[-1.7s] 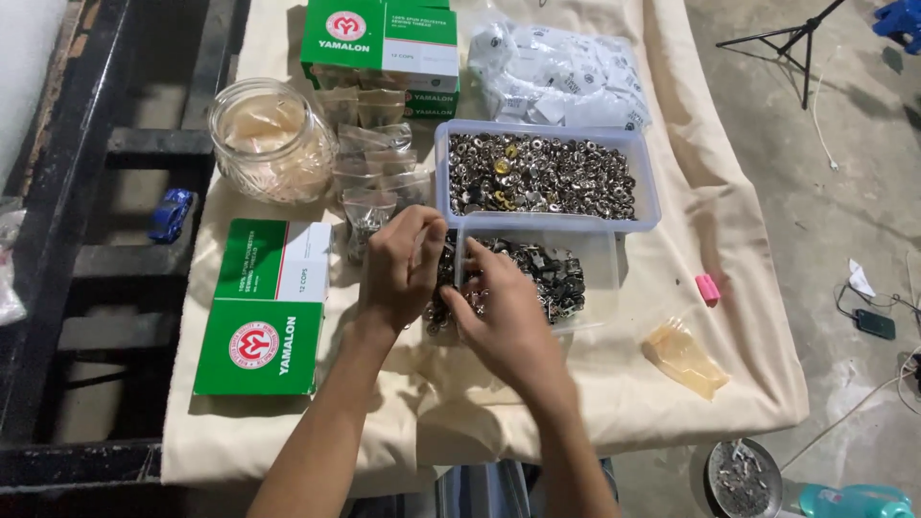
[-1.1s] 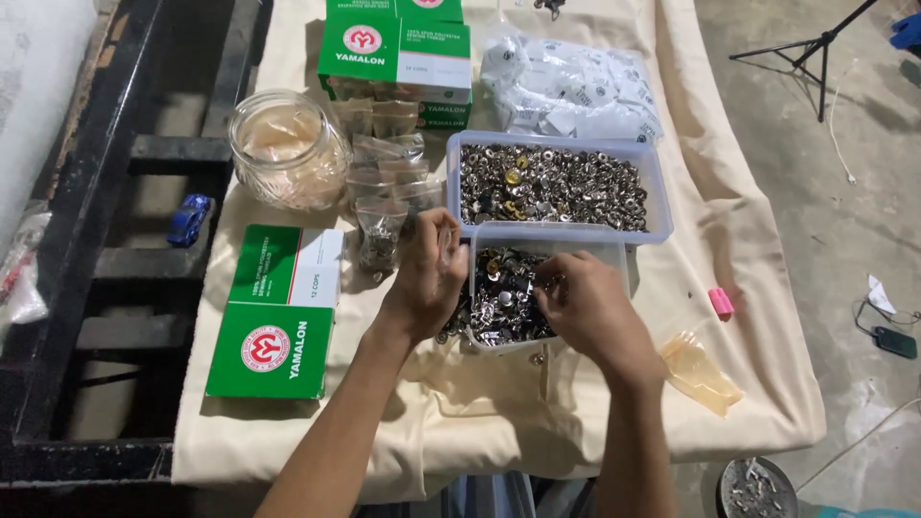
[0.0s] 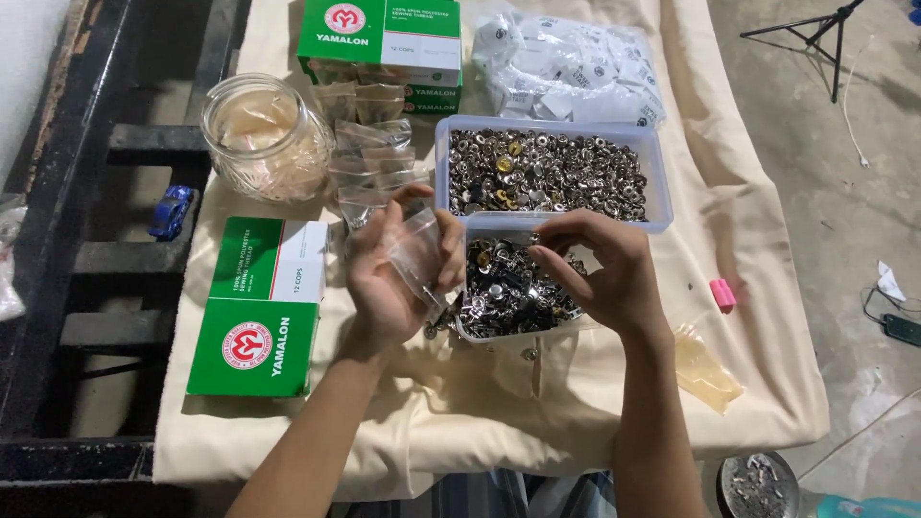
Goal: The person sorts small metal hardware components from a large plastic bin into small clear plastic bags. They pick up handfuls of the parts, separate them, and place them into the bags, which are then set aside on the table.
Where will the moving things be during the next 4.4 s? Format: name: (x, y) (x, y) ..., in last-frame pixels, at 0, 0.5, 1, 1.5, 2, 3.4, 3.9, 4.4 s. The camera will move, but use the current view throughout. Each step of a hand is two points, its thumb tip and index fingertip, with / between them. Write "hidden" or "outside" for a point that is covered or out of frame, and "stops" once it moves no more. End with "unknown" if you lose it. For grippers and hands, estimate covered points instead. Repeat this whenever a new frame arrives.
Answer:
small clear zip bag: (416, 262) (433, 261) (474, 273) (479, 290) (477, 294) (421, 326) (405, 314) (405, 300)
handful of small silver metal parts: (537, 239) (543, 247) (521, 264) (500, 283) hidden hidden hidden hidden
left hand: (381, 215)/(429, 188) (400, 206)/(446, 191) (508, 285)/(500, 234) (517, 300)/(506, 237) (520, 307)/(507, 225) (455, 322)/(426, 323) (443, 319)/(401, 294) (410, 311)/(422, 303)
right hand: (534, 250)/(535, 233) (541, 253)/(544, 237) (513, 273)/(521, 255) (492, 297)/(499, 283) (482, 311)/(489, 290) (521, 297)/(522, 274) (533, 266)/(541, 265) (533, 284)/(524, 270)

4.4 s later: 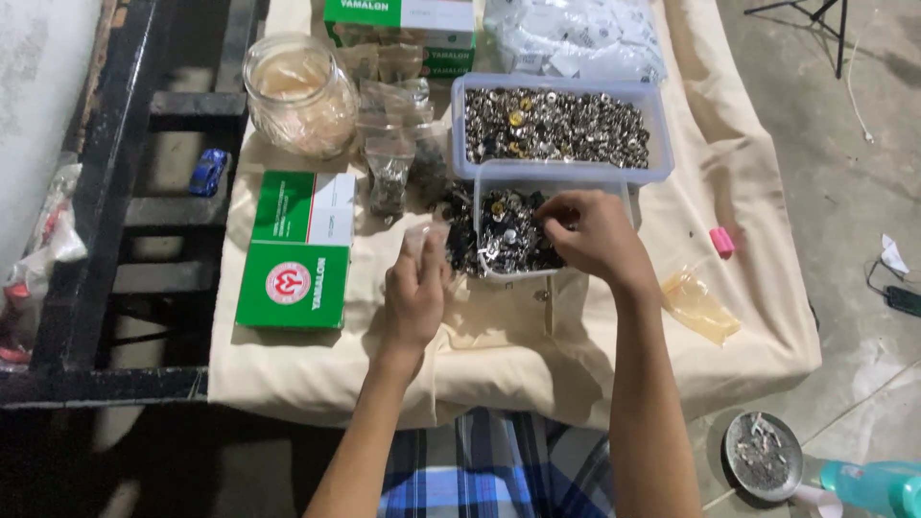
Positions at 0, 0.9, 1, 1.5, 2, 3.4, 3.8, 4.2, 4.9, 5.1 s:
small clear zip bag: (426, 242) (485, 137) (475, 135) (412, 184) (453, 194) (468, 203) (488, 207) (486, 204) (452, 179) (465, 189)
handful of small silver metal parts: hidden hidden hidden hidden hidden hidden (541, 189) (547, 207) (562, 208) (555, 221)
left hand: (431, 250)/(441, 246) (511, 141)/(499, 104) (481, 147)/(477, 108) (435, 169)/(431, 175) (451, 190)/(470, 169) (494, 213)/(477, 163) (509, 233)/(490, 172) (512, 230)/(492, 173) (454, 183)/(456, 158) (488, 198)/(462, 153)
right hand: (543, 225)/(534, 215) (565, 209)/(551, 195) (570, 207)/(557, 193) (550, 206)/(543, 201) (532, 217)/(532, 206) (541, 213)/(529, 194) (553, 186)/(548, 171) (512, 206)/(510, 191) (534, 208)/(527, 200) (523, 228)/(523, 206)

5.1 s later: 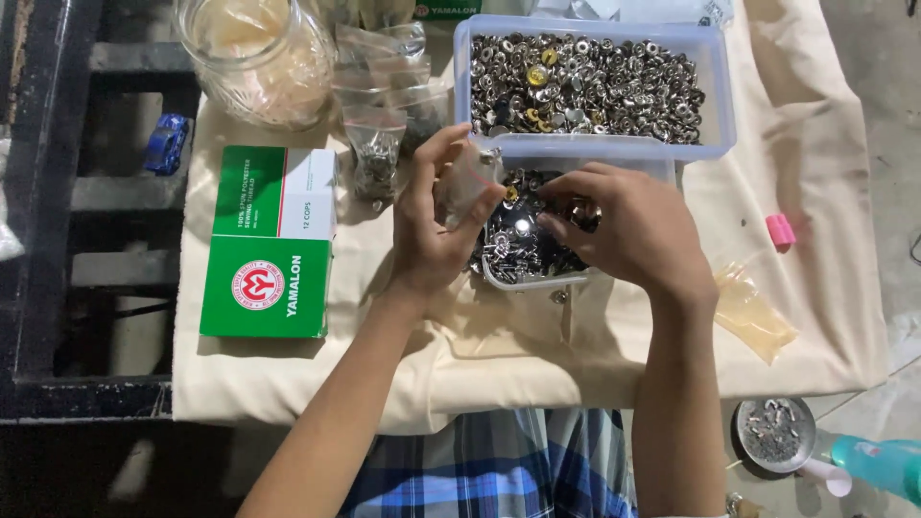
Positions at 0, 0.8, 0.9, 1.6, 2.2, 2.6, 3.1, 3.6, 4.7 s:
small clear zip bag: (469, 180) (493, 192) (492, 190) (488, 190) (438, 166) (465, 179) stops
handful of small silver metal parts: (581, 213) (581, 156) (571, 164) (531, 177) hidden hidden hidden hidden hidden
left hand: (498, 192)/(466, 131) (531, 213)/(504, 164) (527, 213)/(497, 165) (527, 207)/(495, 158) (431, 170)/(443, 132) (466, 183)/(475, 143) (471, 180)/(475, 139) stops
right hand: (541, 221)/(542, 192) (576, 165)/(578, 141) (570, 172)/(571, 144) (536, 192)/(531, 171) (525, 241)/(509, 238) (502, 263)/(489, 229) (510, 266)/(505, 246) (519, 251)/(493, 240) (525, 291)/(519, 279)

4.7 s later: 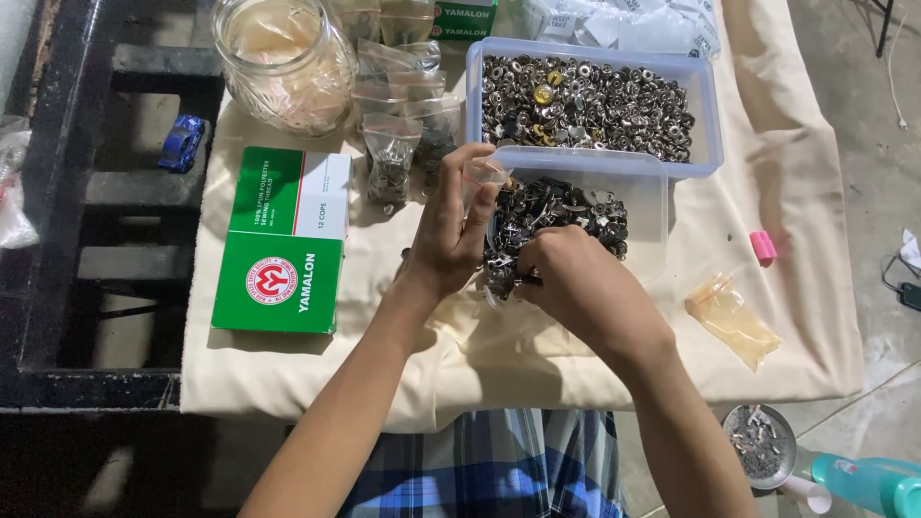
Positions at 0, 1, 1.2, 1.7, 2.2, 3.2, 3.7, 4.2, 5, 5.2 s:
small clear zip bag: (482, 184) (501, 217) (504, 213) (504, 210) (437, 174) (461, 188) (466, 189) (473, 195) (481, 215) (468, 203)
left hand: (488, 187)/(495, 151) (539, 234)/(520, 184) (535, 228)/(517, 181) (532, 230)/(512, 181) (424, 166)/(439, 137) (489, 186)/(465, 149) (502, 193)/(474, 142) (495, 193)/(481, 147) (511, 209)/(508, 182) (489, 192)/(490, 168)
right hand: (528, 295)/(523, 284) (533, 222)/(540, 191) (537, 216)/(538, 187) (551, 203)/(539, 168) (546, 208)/(535, 204) (538, 240)/(539, 217) (543, 251)/(554, 199) (532, 260)/(552, 191) (554, 219)/(542, 192) (559, 223)/(543, 194)

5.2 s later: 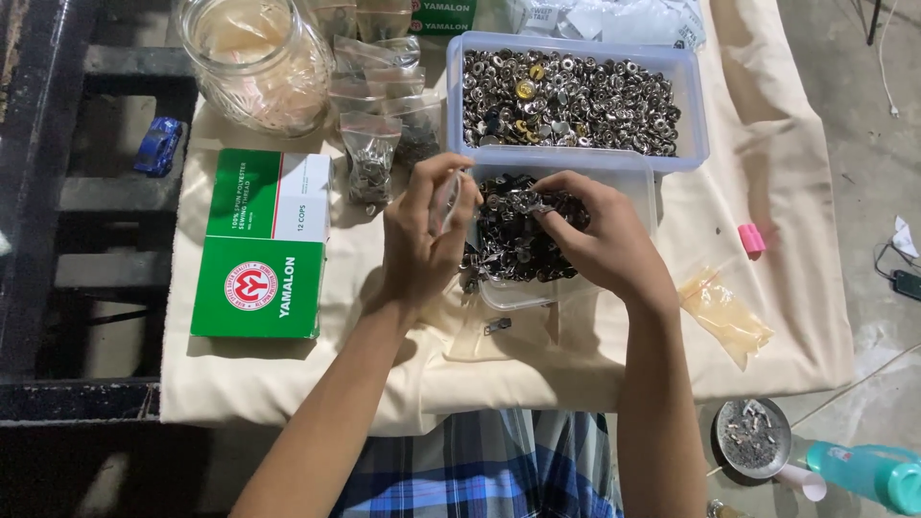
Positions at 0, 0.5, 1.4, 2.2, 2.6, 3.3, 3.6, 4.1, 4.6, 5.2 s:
small clear zip bag: (448, 201) (441, 184) (475, 209) (471, 208) (472, 209) (473, 208) (477, 210) (482, 219) (467, 197) (443, 185)
left hand: (468, 190)/(469, 165) (447, 195)/(456, 147) (513, 222)/(500, 173) (511, 212)/(494, 170) (512, 211)/(495, 169) (514, 214)/(496, 170) (513, 224)/(497, 176) (522, 230)/(502, 168) (477, 200)/(483, 165) (461, 192)/(442, 151)
right hand: (543, 220)/(526, 191) (525, 205)/(522, 196) (550, 189)/(548, 173) (533, 220)/(541, 191) (530, 223)/(531, 200) (531, 215)/(524, 198) (544, 201)/(540, 181) (524, 211)/(528, 199) (577, 183)/(556, 177) (531, 212)/(529, 205)

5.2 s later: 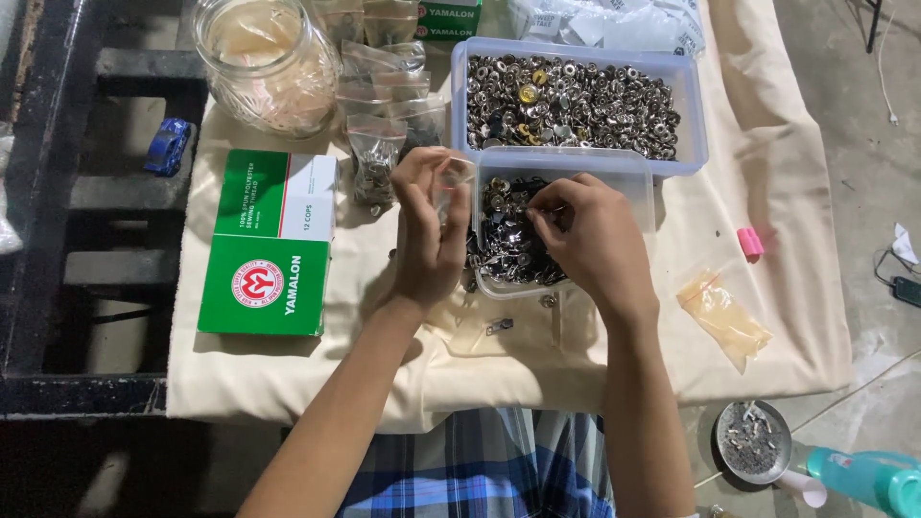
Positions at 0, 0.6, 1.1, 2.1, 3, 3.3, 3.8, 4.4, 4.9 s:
small clear zip bag: (449, 184) (490, 215) (451, 186) (493, 207) (435, 180) (442, 181) (441, 184) (418, 174) (444, 181)
left hand: (467, 191)/(448, 151) (520, 233)/(509, 184) (442, 179)/(459, 156) (521, 230)/(504, 173) (417, 170)/(436, 145) (455, 188)/(446, 139) (454, 170)/(446, 168) (392, 156)/(443, 139) (426, 174)/(455, 133)
right hand: (534, 212)/(532, 206) (533, 204)/(536, 201) (529, 213)/(522, 185) (524, 212)/(523, 196) (501, 274)/(523, 189) (520, 245)/(522, 198) (531, 217)/(523, 185) (536, 218)/(527, 204) (515, 231)/(516, 220)

